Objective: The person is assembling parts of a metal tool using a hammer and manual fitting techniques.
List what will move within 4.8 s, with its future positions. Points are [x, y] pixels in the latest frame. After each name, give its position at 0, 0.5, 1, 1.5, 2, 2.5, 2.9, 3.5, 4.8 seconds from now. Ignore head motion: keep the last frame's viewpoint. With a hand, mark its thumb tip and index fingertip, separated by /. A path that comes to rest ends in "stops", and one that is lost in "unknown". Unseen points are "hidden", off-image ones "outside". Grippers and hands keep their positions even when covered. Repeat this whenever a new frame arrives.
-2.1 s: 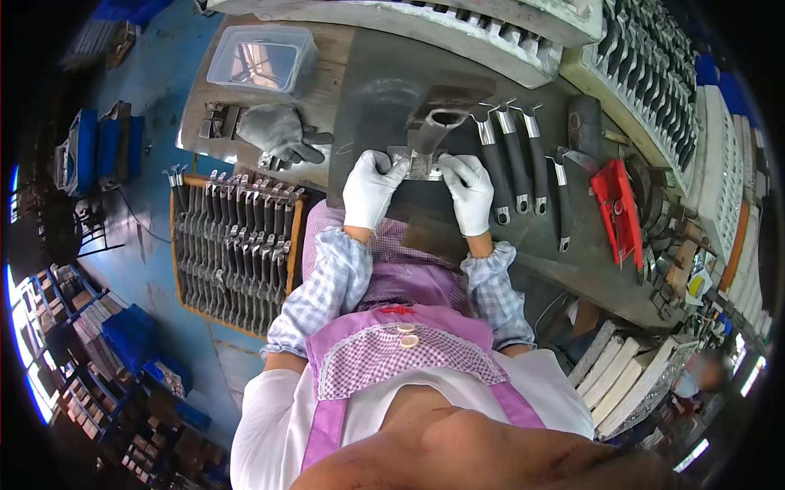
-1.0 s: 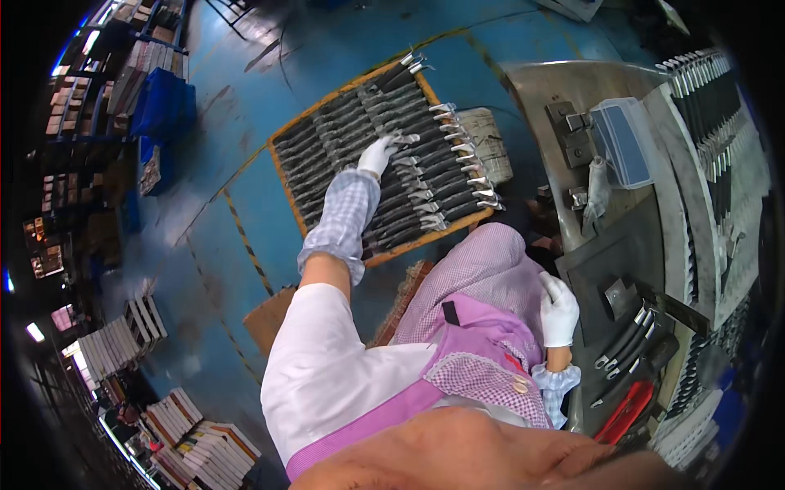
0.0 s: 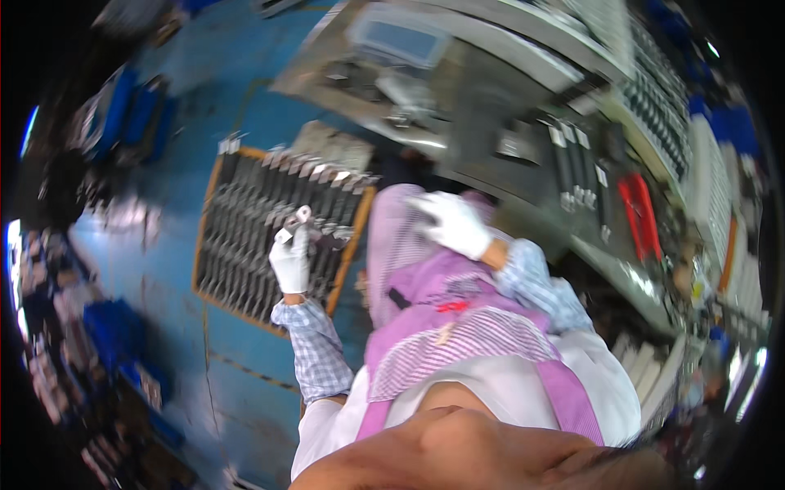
black-grip metal handle: [292, 229] [545, 250] [537, 146] [514, 128] [515, 123] [270, 234] [262, 235] hidden hidden
black-grip metal handle: [229, 164] [229, 164] [229, 164] [229, 164] [229, 164] [229, 164] [229, 164] [230, 163] [501, 207]
black-grip metal handle: [221, 164] [221, 164] [221, 164] [221, 164] [221, 164] [221, 164] [221, 164] [222, 165] [528, 170]
left hand: [302, 227]/[308, 226] [529, 215]/[544, 195] [490, 160]/[483, 152] [494, 148]/[479, 153] [488, 148]/[473, 152] [288, 215]/[280, 204] [264, 230]/[259, 224] [233, 142]/[213, 154] [470, 160]/[480, 166]
right hand: [424, 229]/[415, 205] [532, 261]/[535, 255] [512, 158]/[514, 147] [526, 158]/[525, 151] [516, 146]/[512, 132] [517, 135]/[540, 122] [500, 133]/[524, 122] [522, 146]/[535, 138] [533, 186]/[531, 171]

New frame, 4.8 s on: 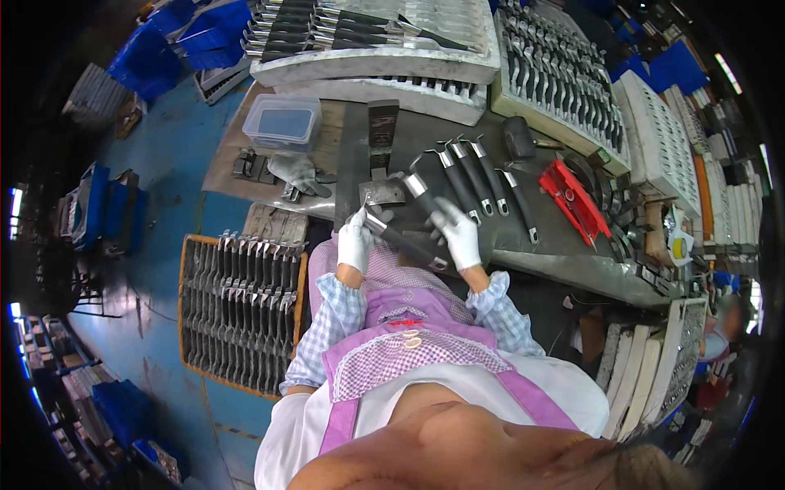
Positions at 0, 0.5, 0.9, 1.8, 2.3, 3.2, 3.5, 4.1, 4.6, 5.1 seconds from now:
black-grip metal handle: [404, 244] [435, 253] [443, 278] [386, 176] [382, 173] [219, 298] [217, 308] hidden hidden hidden
black-grip metal handle: [426, 202] [441, 183] [441, 183] [441, 183] [441, 183] [441, 183] [441, 183] [440, 184] [479, 269] [423, 211]
left hand: [361, 210]/[376, 212] [403, 222]/[410, 228] [429, 251]/[439, 234] [372, 198]/[358, 207] [371, 198]/[358, 207] [221, 289]/[217, 282] [222, 308]/[220, 303] [351, 227]/[352, 216] [414, 234]/[413, 220] [391, 226]/[390, 218]
right hand: [430, 216]/[431, 202] [437, 277]/[442, 265] [438, 292]/[437, 289] [407, 196]/[406, 188] [397, 192]/[396, 184] [374, 244]/[363, 244] [385, 252]/[374, 250] [436, 200]/[449, 183] [474, 282]/[482, 271] [394, 220]/[394, 207]

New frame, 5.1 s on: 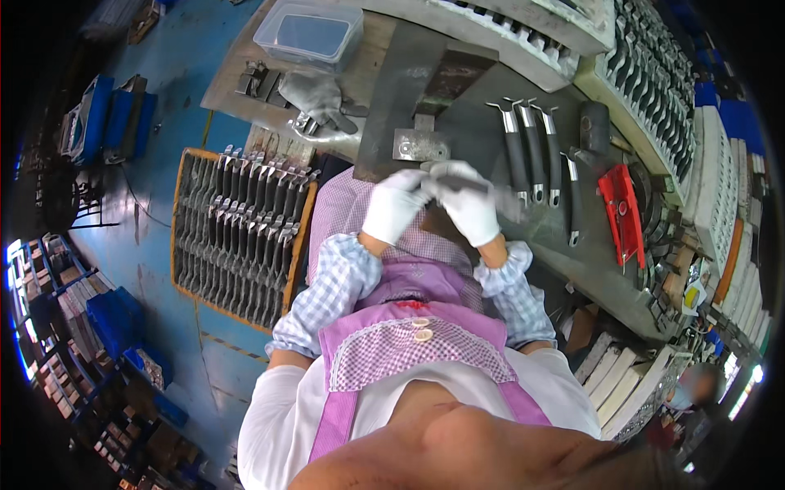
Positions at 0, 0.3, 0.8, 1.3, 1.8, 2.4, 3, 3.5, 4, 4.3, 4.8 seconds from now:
black-grip metal handle: [467, 187] [441, 123] [429, 135] [350, 232] hidden hidden hidden hidden hidden hidden hidden
black-grip metal handle: [516, 156] [516, 156] [516, 156] [516, 156] [511, 159] [504, 162] [494, 244] [441, 120] [433, 137] [437, 123] [246, 280]
left hand: [422, 191]/[423, 180] [387, 147]/[384, 144] [411, 150]/[390, 157] [359, 215]/[366, 196] [286, 303]/[281, 295] [348, 183]/[351, 170] [465, 218]/[472, 205] [386, 149]/[383, 144] [410, 151]/[391, 159] [409, 148]/[392, 152] [256, 267]/[254, 260]
right hand: [431, 194]/[433, 176] [418, 142]/[432, 132] [441, 157]/[444, 150] [361, 209]/[336, 206] [426, 211]/[413, 206] [497, 173]/[513, 164] [487, 226]/[475, 215] [416, 141]/[430, 133] [445, 160]/[448, 150] [437, 151]/[437, 137] [353, 219]/[338, 212]

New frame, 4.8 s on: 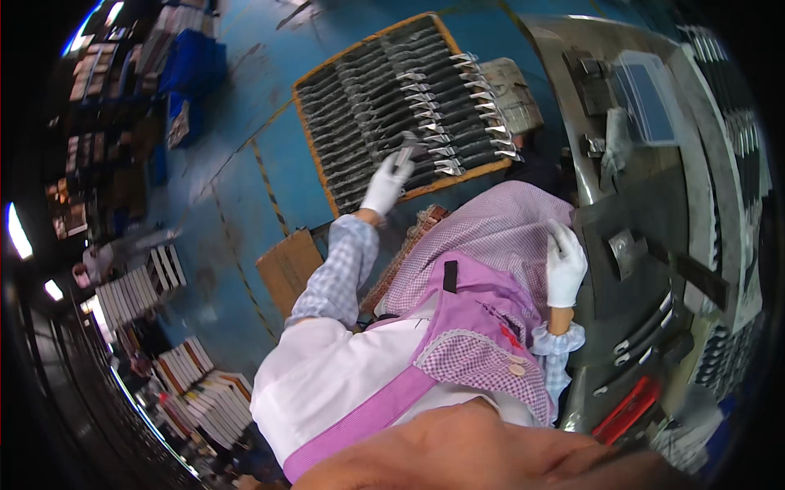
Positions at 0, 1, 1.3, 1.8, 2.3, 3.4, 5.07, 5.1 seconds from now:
black-grip metal handle: [395, 164] [591, 331] [647, 260] [628, 243] [650, 257] hidden hidden hidden
black-grip metal handle: [626, 372] [626, 372] [626, 372] [626, 372] [626, 372] [626, 372] [641, 254] [639, 251]
left hand: [418, 167]/[414, 157] [611, 277]/[610, 279] [588, 229]/[587, 234] [609, 237]/[595, 225] [613, 246]/[602, 230] [367, 184]/[371, 171] [595, 215]/[596, 212] [599, 216]/[599, 211]
right hand: [545, 236]/[544, 220] [587, 337]/[595, 320] [632, 249]/[638, 252] [617, 270]/[623, 266] [629, 260]/[638, 246] [578, 318]/[580, 310] [620, 242]/[629, 251] [623, 242]/[631, 250]

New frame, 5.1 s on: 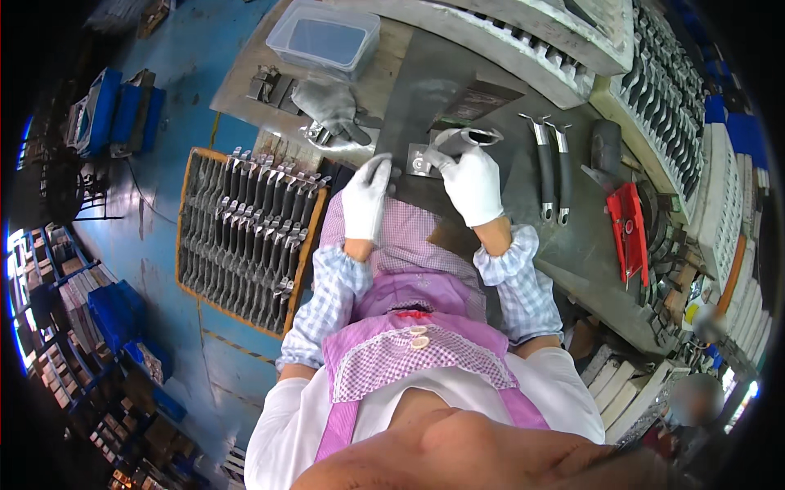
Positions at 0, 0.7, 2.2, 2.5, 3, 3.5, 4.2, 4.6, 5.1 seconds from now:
black-grip metal handle: [565, 175] [565, 175] [565, 175] [567, 172] [498, 277] [493, 201] [443, 143] [442, 131] [248, 282]
left hand: [389, 164]/[391, 157] [420, 160]/[398, 166] [249, 278]/[246, 271] [302, 209]/[304, 196] [470, 234]/[488, 218] [439, 204]/[437, 189] [422, 164]/[402, 169] [413, 163]/[395, 166] [254, 277]/[248, 267]
right hand: [429, 155]/[450, 147] [452, 171]/[455, 159] [571, 172]/[573, 163] [560, 182]/[569, 178] [487, 290]/[489, 286] [457, 197]/[463, 186] [458, 173]/[461, 163] [442, 160]/[444, 141] [374, 231]/[356, 228]

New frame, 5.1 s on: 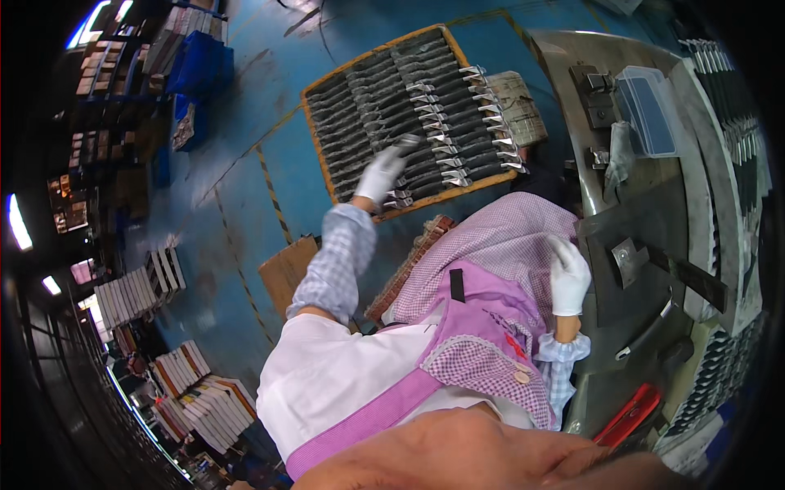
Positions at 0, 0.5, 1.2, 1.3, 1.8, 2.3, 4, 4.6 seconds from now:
black-grip metal handle: [646, 333] [646, 333] [561, 372] [580, 365] [648, 267] [631, 254] hidden hidden
left hand: [402, 163]/[404, 149] [383, 167]/[384, 158] [596, 347]/[616, 356] [603, 350]/[618, 352] [600, 236]/[601, 230] [614, 247]/[601, 237] [373, 144]/[373, 136] [568, 181]/[580, 180]
right hand: [554, 254]/[550, 239] [632, 335]/[644, 342] [547, 373]/[550, 372] [555, 371]/[555, 364] [636, 261]/[640, 265] [622, 282]/[627, 279] [587, 359]/[585, 358] [705, 325]/[708, 325]

